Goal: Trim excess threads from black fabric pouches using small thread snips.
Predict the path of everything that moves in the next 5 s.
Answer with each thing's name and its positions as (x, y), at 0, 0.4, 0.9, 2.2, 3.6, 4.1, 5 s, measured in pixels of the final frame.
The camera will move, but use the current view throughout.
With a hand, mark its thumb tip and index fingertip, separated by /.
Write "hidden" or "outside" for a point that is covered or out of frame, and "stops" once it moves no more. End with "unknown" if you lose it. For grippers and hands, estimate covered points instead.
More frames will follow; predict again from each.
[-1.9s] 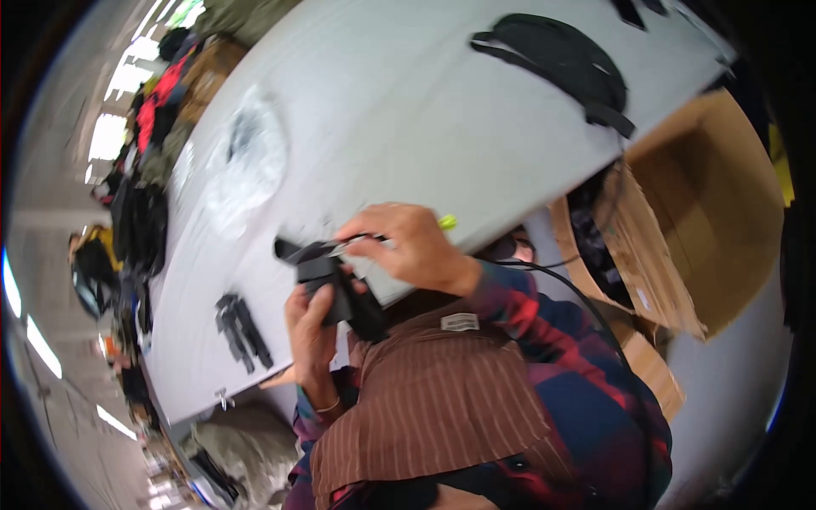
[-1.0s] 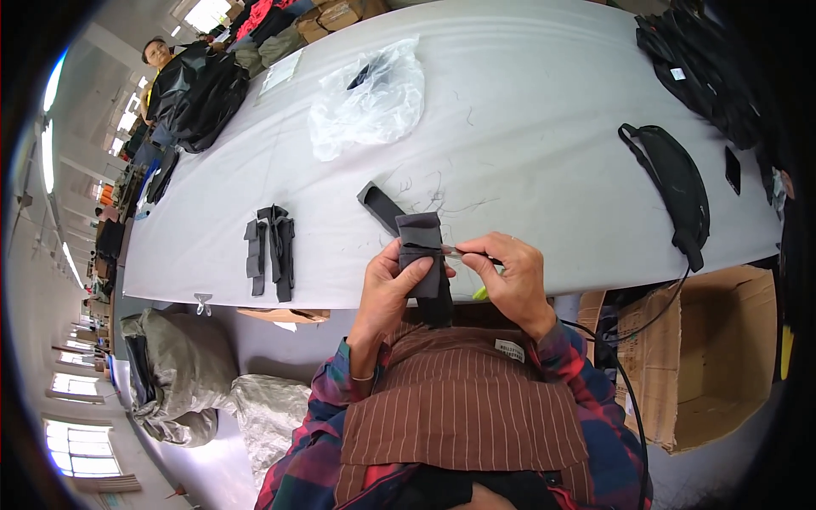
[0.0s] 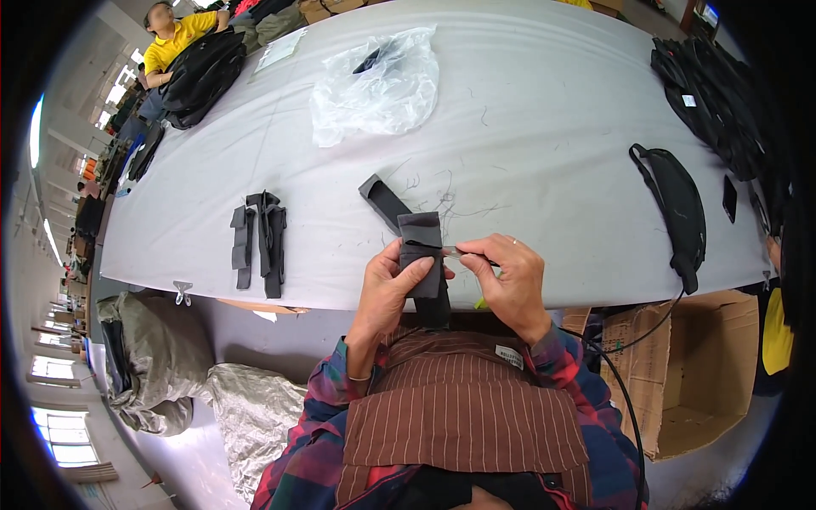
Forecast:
thread snips with neon yellow ribbon: (464, 254) (468, 254) (498, 231) (447, 228) (476, 229) (435, 239) (439, 233)
black fabric pouch with straps: (423, 263) (430, 260) (440, 257) (428, 260) (424, 253) (404, 266) (422, 264)
left hand: (429, 257)/(433, 244) (437, 257)/(440, 245) (446, 258)/(447, 244) (420, 229)/(432, 240) (413, 232)/(420, 253) (395, 237)/(403, 251) (416, 244)/(420, 262)
right hand: (466, 257)/(465, 249) (471, 254)/(468, 246) (477, 240)/(488, 211) (447, 237)/(451, 226) (478, 234)/(479, 220) (445, 244)/(446, 235) (445, 234)/(441, 222)

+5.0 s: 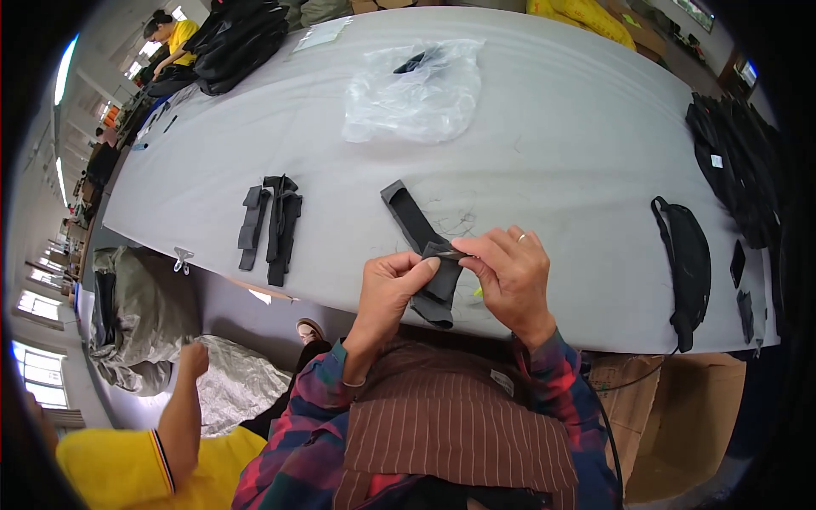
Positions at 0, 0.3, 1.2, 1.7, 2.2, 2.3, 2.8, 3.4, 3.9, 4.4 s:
thread snips with neon yellow ribbon: (459, 254) (455, 253) (484, 264) (454, 266) (474, 266) (479, 266) (477, 254) (496, 242) (473, 274) (482, 249)
black fabric pouch with straps: (436, 280) (434, 282) (419, 242) (423, 245) (437, 240) (440, 238) (440, 243) (435, 241) (443, 238) (443, 241)
left hand: (433, 260)/(434, 278) (432, 262)/(432, 280) (418, 260)/(406, 256) (421, 264)/(414, 257) (441, 272)/(431, 261) (445, 271)/(429, 254) (438, 269)/(444, 258) (440, 262)/(438, 241) stops
right hand: (465, 256)/(464, 244) (465, 256)/(460, 247) (479, 267)/(477, 255) (456, 269)/(461, 262) (454, 273)/(457, 246) (456, 272)/(458, 244) (458, 263)/(454, 241) (476, 255)/(485, 221) (462, 276)/(456, 267) (475, 254)/(478, 241)

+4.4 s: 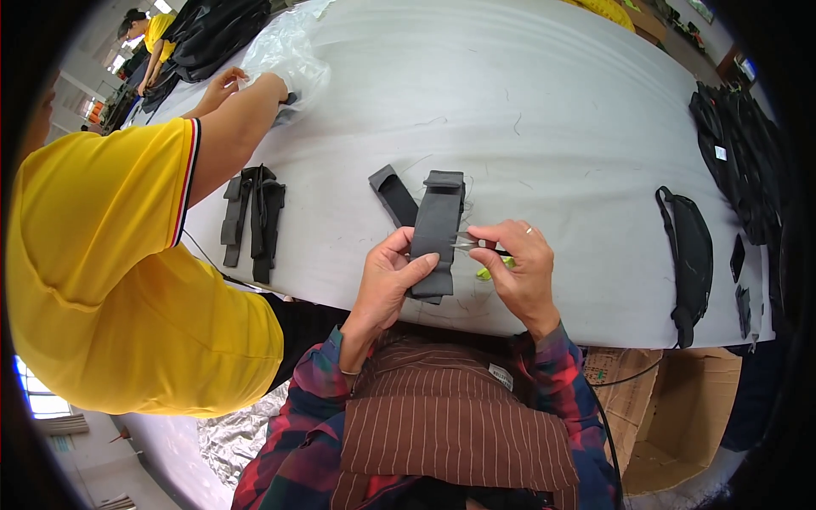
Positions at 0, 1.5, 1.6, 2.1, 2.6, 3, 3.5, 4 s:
thread snips with neon yellow ribbon: (479, 244) (480, 257) (499, 252) (487, 254) (486, 232) (487, 244) (459, 258) (463, 254)
black fabric pouch with straps: (437, 235) (441, 240) (440, 236) (446, 221) (436, 235) (411, 237) (420, 240) (428, 234)
left hand: (434, 255)/(434, 234) (426, 265)/(435, 240) (420, 265)/(433, 238) (441, 276)/(450, 250) (441, 228)/(431, 199) (425, 231)/(402, 206) (429, 234)/(409, 208) (441, 229)/(419, 204)
right hand: (472, 249)/(476, 236) (472, 259)/(472, 252) (485, 254)/(485, 248) (459, 250)/(477, 215) (455, 250)/(452, 213) (469, 254)/(473, 229) (469, 264)/(463, 254) (475, 258)/(470, 253)

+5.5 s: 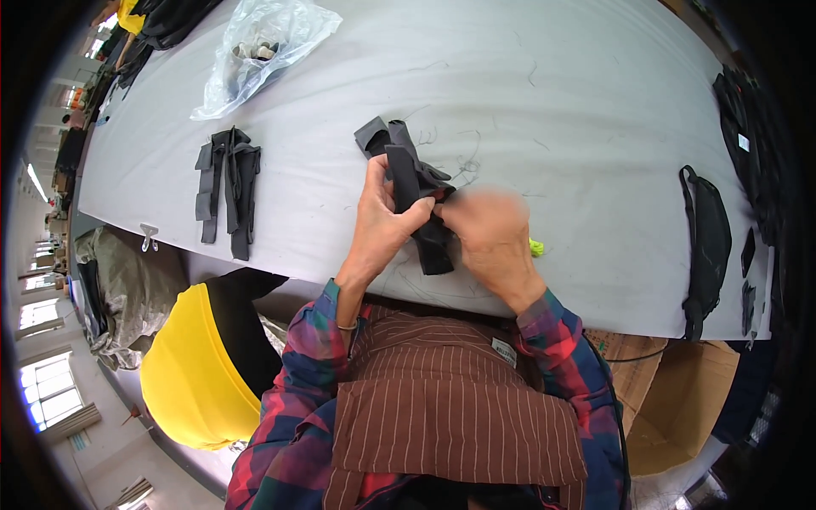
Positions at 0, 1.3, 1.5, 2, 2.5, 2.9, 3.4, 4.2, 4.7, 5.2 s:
thread snips with neon yellow ribbon: hidden (443, 218) (478, 212) (485, 214) (483, 217) (443, 230) (455, 237) (452, 240) (434, 226) (437, 203)
black fabric pouch with straps: (418, 200) (399, 199) (312, 185) (205, 182) (178, 174) (210, 186) (357, 213) (348, 241) (304, 221) (226, 174)
left hand: (430, 199)/(408, 159) (424, 194)/(400, 156) (353, 160)/(330, 125) (211, 165)/(190, 158) (187, 171)/(183, 162) (228, 159)/(230, 150) (378, 175)/(357, 158) (322, 188)/(359, 174) (282, 174)/(310, 164) (252, 159)/(226, 136)
right hand: (462, 224)/(449, 213) (457, 224)/(451, 219) (478, 219)/(473, 201) (485, 224)/(482, 205) (483, 224)/(477, 206) (424, 245)/(419, 212) (427, 245)/(424, 242) (422, 249)/(417, 198) (419, 240)/(422, 216) (430, 217)/(435, 178)

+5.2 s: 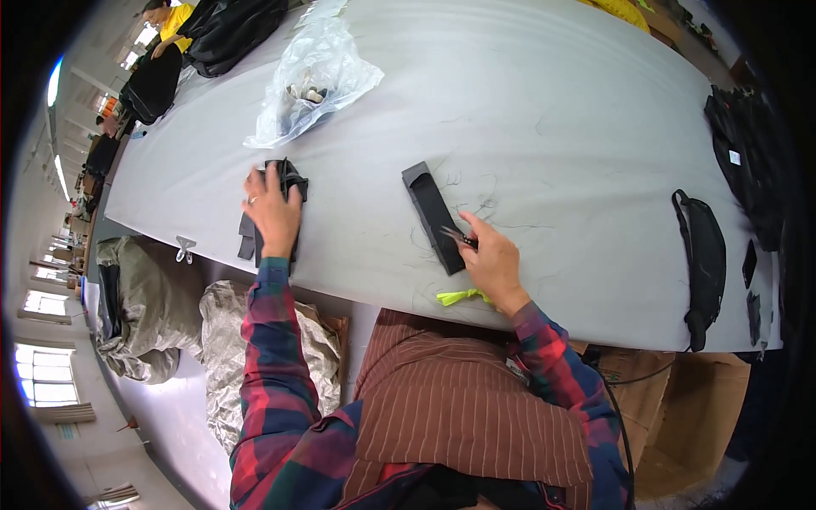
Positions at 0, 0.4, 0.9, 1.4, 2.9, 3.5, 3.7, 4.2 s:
thread snips with neon yellow ribbon: (460, 237) (490, 239) (577, 219) (513, 238) (494, 217) (543, 202) (547, 194) (495, 237)
black fabric pouch with straps: (278, 198) (266, 216) stops
black fabric pouch with flap: (435, 218) (449, 225) (548, 188) (469, 216) (478, 241) (460, 254) (441, 163) (425, 185)
left hand: (295, 191)/(273, 168) (402, 161)/(395, 134) (496, 337)/(514, 327) (441, 218)/(468, 205) (444, 232)/(476, 240) (406, 209)/(458, 216) (402, 204)/(441, 184) (431, 186)/(434, 155)
right hand: (454, 250)/(459, 215) (478, 244)/(478, 224) (557, 216)/(558, 197) (488, 242)/(485, 218) (492, 220)/(497, 211) (519, 200)/(523, 198) (517, 195)/(515, 196) (469, 237)/(471, 240)

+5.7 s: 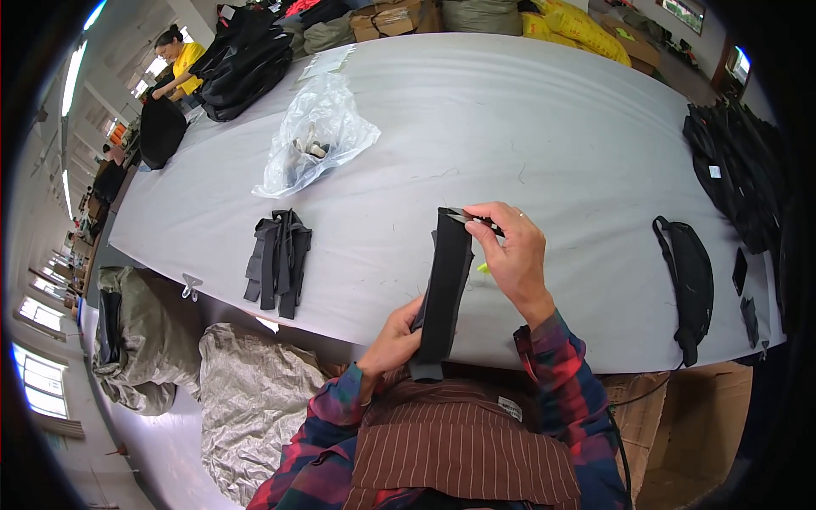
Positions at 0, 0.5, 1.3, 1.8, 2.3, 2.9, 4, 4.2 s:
thread snips with neon yellow ribbon: (477, 222) (483, 227) (469, 269) (497, 269) (517, 222) (484, 276) (484, 273) (459, 283)
black fabric pouch with flap: (444, 288) (442, 299) (414, 262) (445, 284) (458, 273) (450, 279) (383, 228) (418, 262)
left hand: (442, 322)/(450, 298) (436, 335)/(446, 315) (426, 275)/(425, 252) (450, 297)/(448, 280) (437, 293)/(446, 287) (428, 278)/(437, 268) (368, 239)/(375, 237) (410, 264)/(408, 270)
right hand: (472, 222)/(474, 213) (479, 232)/(478, 221) (455, 283)/(457, 252) (476, 266)/(477, 262) (491, 221)/(487, 234) (481, 281)/(482, 268) (473, 280)/(478, 263) (448, 296)/(451, 261)

